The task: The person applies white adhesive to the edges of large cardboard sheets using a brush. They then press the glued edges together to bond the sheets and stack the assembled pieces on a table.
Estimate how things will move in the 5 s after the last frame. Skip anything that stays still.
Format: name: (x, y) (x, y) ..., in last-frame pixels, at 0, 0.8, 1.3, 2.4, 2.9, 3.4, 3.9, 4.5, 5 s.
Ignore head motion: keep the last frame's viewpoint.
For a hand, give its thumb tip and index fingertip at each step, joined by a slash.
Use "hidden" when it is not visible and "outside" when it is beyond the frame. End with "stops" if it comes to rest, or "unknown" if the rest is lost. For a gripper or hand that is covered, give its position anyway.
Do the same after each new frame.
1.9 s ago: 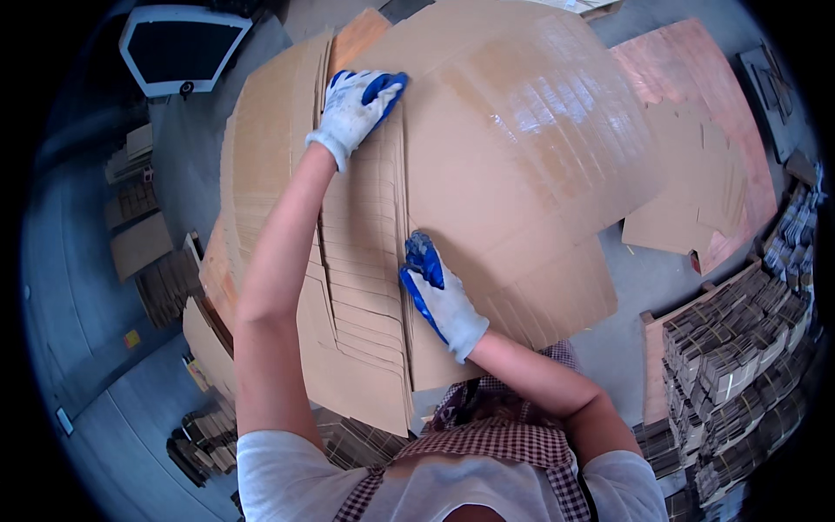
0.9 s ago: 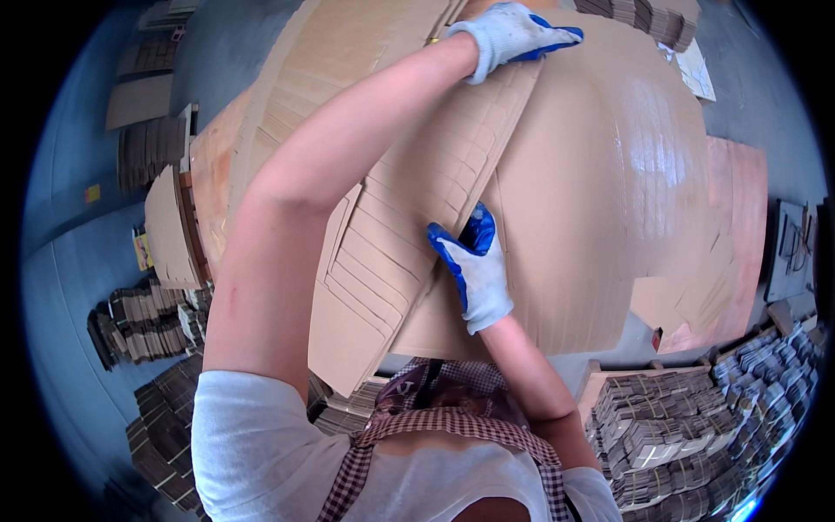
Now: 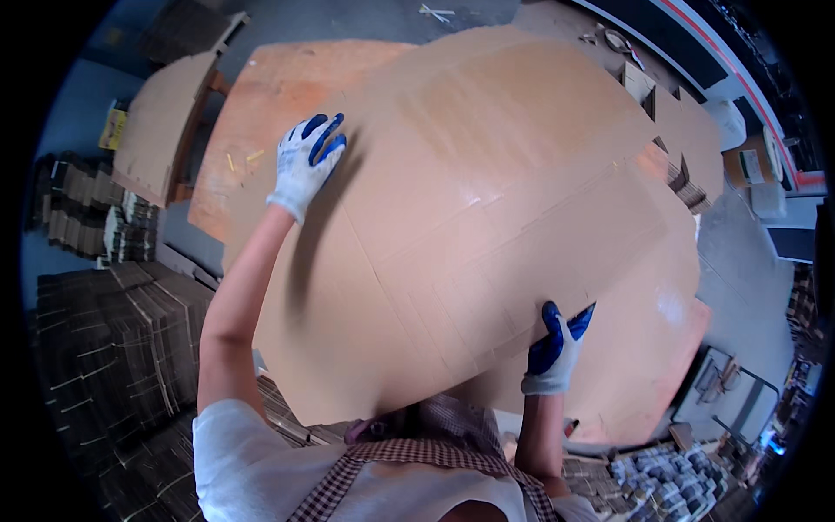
fanned stack of brown cardboard sheets: (437, 222) (405, 232) (421, 218) (475, 211) (512, 231) (484, 249) (464, 266) stops
left hand: (342, 153)/(340, 128) (246, 334)/(269, 325) (264, 338)/(276, 324) (446, 309)/(449, 267) (529, 303)/(525, 263) (539, 297)/(525, 256) (527, 319)/(537, 298) (503, 509)/(513, 493) (346, 425)/(355, 431)
right hand: (549, 311)/(586, 281) (547, 294)/(560, 271) (545, 308)/(564, 278) (566, 294)/(567, 269) (628, 245)/(616, 229) (641, 274)/(658, 252) (536, 454)/(551, 441) (543, 454)/(539, 449) (425, 446)/(422, 431)

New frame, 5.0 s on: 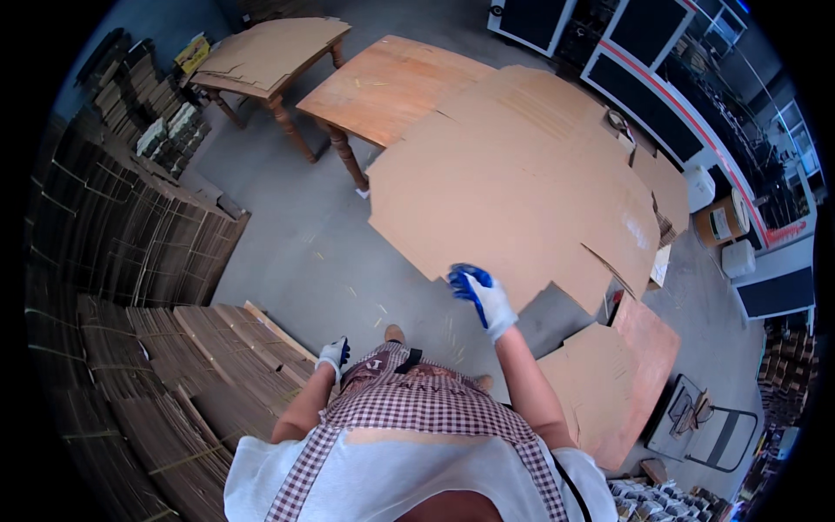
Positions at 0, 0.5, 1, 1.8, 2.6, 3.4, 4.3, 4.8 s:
die-cut cardboard sheet with yellow printed face: hidden hidden (509, 200) (443, 159) (442, 136) (400, 120) (379, 119) (376, 119)
left hand: (346, 336)/(351, 348) (310, 284)/(319, 296) (294, 228)/(299, 241) (281, 170)/(282, 182) (278, 99)/(272, 83) (271, 97)/(279, 81) (276, 96)/(291, 81) (277, 96)/(292, 82)
right hand: (466, 279)/(464, 269) (426, 279)/(417, 273) (425, 279)/(423, 279) (405, 217)/(424, 215) (468, 129)/(487, 130) (439, 108)/(459, 100) (312, 149)/(320, 153) (323, 136)/(321, 134)

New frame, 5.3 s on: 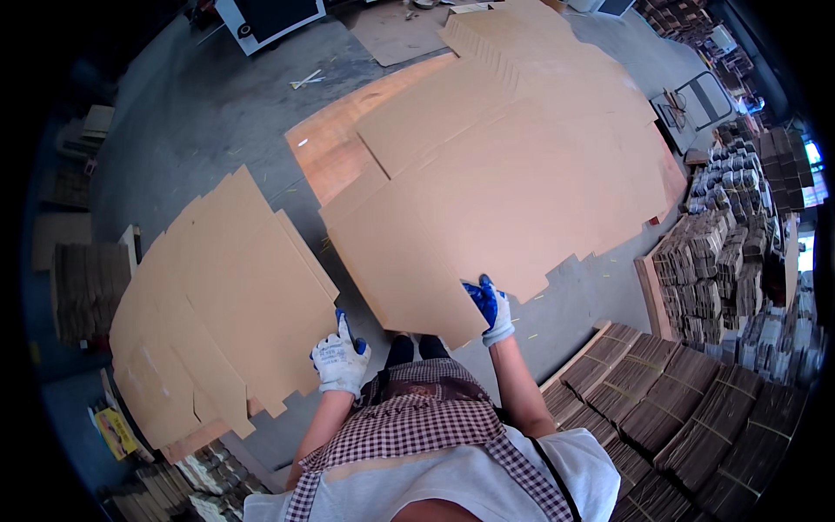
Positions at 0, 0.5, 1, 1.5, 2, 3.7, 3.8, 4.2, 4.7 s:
die-cut cardboard sheet with yellow printed face: (476, 202) (505, 173) (478, 236) stops
die-cut cardboard sheet with yellow printed face: (248, 287) (248, 287) (293, 280) (312, 257) (312, 254) (301, 272) stops
left hand: (363, 344)/(336, 312) (364, 340)/(339, 308) (405, 336)/(388, 301) (374, 256)/(360, 225) (373, 246)/(358, 215) (367, 242)/(361, 216) stops
right hand: (485, 277)/(462, 282) (504, 278)/(501, 284) (380, 360)/(380, 335) (405, 363)/(397, 357) (403, 370)/(398, 366) (393, 361)/(384, 352) (394, 361)/(385, 351) (390, 359)/(380, 354) (388, 354)/(378, 351)

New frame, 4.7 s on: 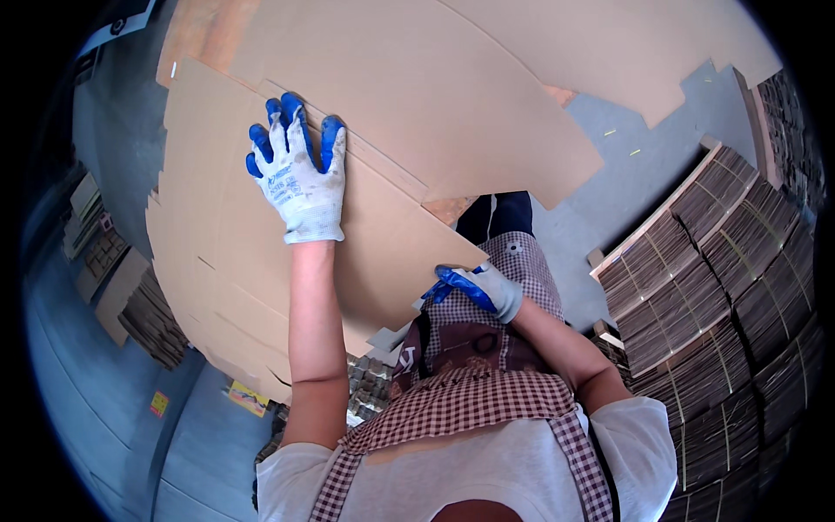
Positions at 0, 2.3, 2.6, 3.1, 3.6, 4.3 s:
die-cut cardboard sheet with yellow printed face: (548, 52) (305, 58) (311, 72) (328, 75) (321, 67) (337, 87)
die-cut cardboard sheet with yellow printed face: (274, 222) (256, 269) (288, 252) (264, 279) (282, 221) (279, 202)
left hand: (333, 126)/(296, 99) (408, 314)/(375, 300) (325, 337)/(322, 340) (300, 340)/(295, 313) (334, 243)/(265, 231) (327, 217)/(306, 191)
right hand: (445, 274)/(432, 267) (344, 38)/outside (345, 41)/(306, 3) (343, 37)/outside (338, 43)/(306, 1) (329, 40)/outside

